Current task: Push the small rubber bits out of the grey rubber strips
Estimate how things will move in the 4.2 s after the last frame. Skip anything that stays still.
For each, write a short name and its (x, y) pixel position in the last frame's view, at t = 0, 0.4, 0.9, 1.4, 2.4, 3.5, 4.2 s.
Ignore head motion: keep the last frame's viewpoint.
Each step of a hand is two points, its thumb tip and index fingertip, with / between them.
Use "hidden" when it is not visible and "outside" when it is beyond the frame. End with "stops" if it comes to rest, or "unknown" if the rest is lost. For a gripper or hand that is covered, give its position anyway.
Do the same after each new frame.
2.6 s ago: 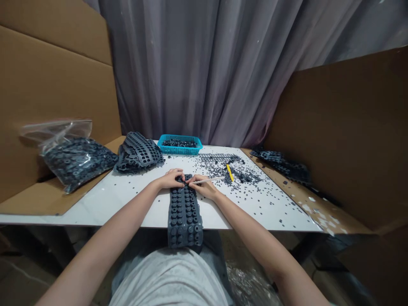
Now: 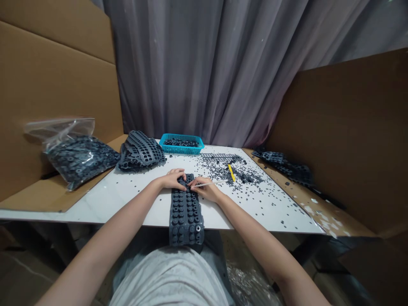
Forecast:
thin white stick tool: (202, 184) (204, 186) (216, 180) (202, 185) (212, 179) (213, 185) (213, 197)
right hand: (191, 188)/(192, 189) (191, 188)/(190, 189) (196, 180)/(196, 181) (191, 191)/(194, 192) (193, 190)/(195, 191) (198, 183)/(197, 185) (194, 200)/(195, 203)

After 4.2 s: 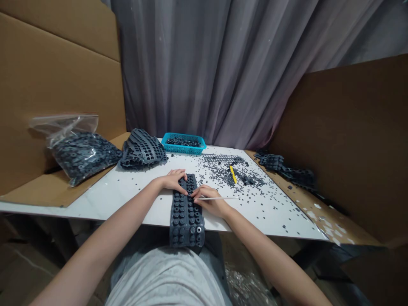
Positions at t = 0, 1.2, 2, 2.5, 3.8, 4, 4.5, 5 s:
grey studded rubber strip: (187, 212) (187, 212) (187, 212) (188, 207) (190, 213) (187, 208) (186, 183) (187, 186)
thin white stick tool: (214, 198) (217, 195) (216, 198) (219, 197) (221, 192) (221, 187) (230, 181) (218, 198)
left hand: (186, 196)/(185, 182) (187, 193)/(186, 182) (182, 175)/(178, 174) (184, 178)/(179, 176) (189, 239)/(195, 225) (183, 180)/(182, 176) (188, 156)/(187, 151) (190, 233)/(197, 218)
right hand: (195, 201)/(195, 203) (195, 204)/(198, 206) (195, 203)/(197, 206) (198, 195)/(198, 198) (202, 187)/(202, 189) (207, 183)/(207, 187) (215, 178)/(215, 184) (198, 201)/(196, 201)

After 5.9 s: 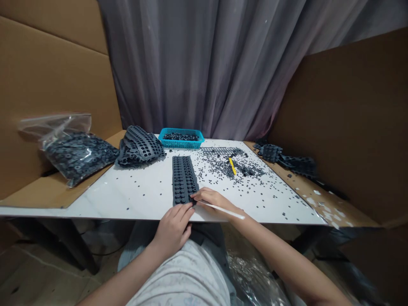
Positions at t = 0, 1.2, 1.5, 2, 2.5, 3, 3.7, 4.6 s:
thin white stick tool: (221, 210) (219, 197) (218, 199) (218, 193) (217, 197) (215, 189) stops
right hand: (198, 203)/(194, 204) (198, 198)/(194, 196) (197, 199)/(193, 196) (199, 189)/(197, 189) (195, 193)/(192, 193) (198, 184)/(196, 183) (194, 185)/(191, 183) (195, 185)/(192, 185)

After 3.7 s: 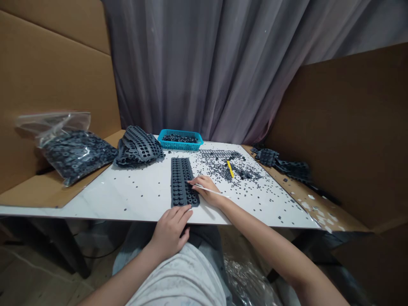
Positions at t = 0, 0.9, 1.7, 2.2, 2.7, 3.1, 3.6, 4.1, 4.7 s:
thin white stick tool: (212, 190) (212, 189) (210, 186) (209, 179) (208, 185) (213, 179) (210, 199) (211, 206) (213, 206)
right hand: (192, 187)/(189, 185) (194, 187)/(191, 187) (192, 186)/(190, 185) (194, 177)/(191, 178) (192, 181)/(189, 181) (197, 176)/(195, 177) (189, 204)/(186, 205) (188, 205)/(185, 206) (190, 195)/(186, 195)

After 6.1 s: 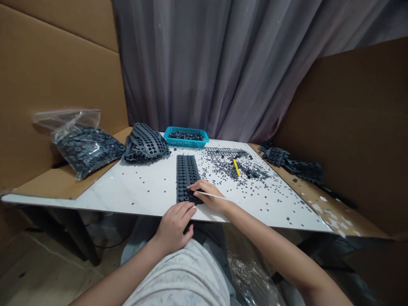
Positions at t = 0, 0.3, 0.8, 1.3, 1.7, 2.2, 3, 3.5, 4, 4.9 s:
thin white stick tool: (215, 196) (214, 194) (215, 201) (214, 191) (215, 201) (212, 190) (215, 187) (228, 177) (215, 186) (215, 192)
left hand: (190, 223)/(198, 211) (190, 223)/(198, 211) (190, 223)/(198, 211) (190, 223)/(197, 212) (190, 223)/(197, 211) (190, 223)/(197, 211) (190, 224)/(198, 211) (184, 201)/(186, 196) (185, 195)/(186, 193) (185, 193)/(185, 195)
right hand: (195, 194)/(192, 193) (194, 196)/(190, 195) (192, 191)/(190, 191) (193, 196)/(190, 195) (193, 190)/(190, 190) (192, 192)/(190, 193) (202, 176)/(200, 175) (211, 171)/(210, 175) (195, 192)/(193, 193) (194, 195)/(191, 195)

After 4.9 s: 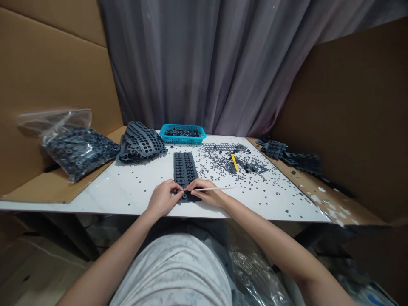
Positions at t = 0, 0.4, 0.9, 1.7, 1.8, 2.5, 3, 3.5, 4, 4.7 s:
thin white stick tool: (213, 189) (213, 189) (214, 186) (208, 187) (208, 189) (206, 180) (205, 181) (206, 184) (204, 174) (199, 169)
left hand: (182, 191)/(183, 193) (182, 191)/(183, 193) (182, 191)/(183, 192) (186, 211)/(190, 194) stops
right hand: (191, 193)/(189, 193) (192, 192)/(189, 193) (193, 187)/(190, 187) (189, 186)/(186, 185) (188, 186)/(185, 185) (188, 181)/(186, 180) (186, 182)/(184, 182) (186, 182)/(183, 181) (187, 176)/(186, 176) (187, 170)/(186, 170)

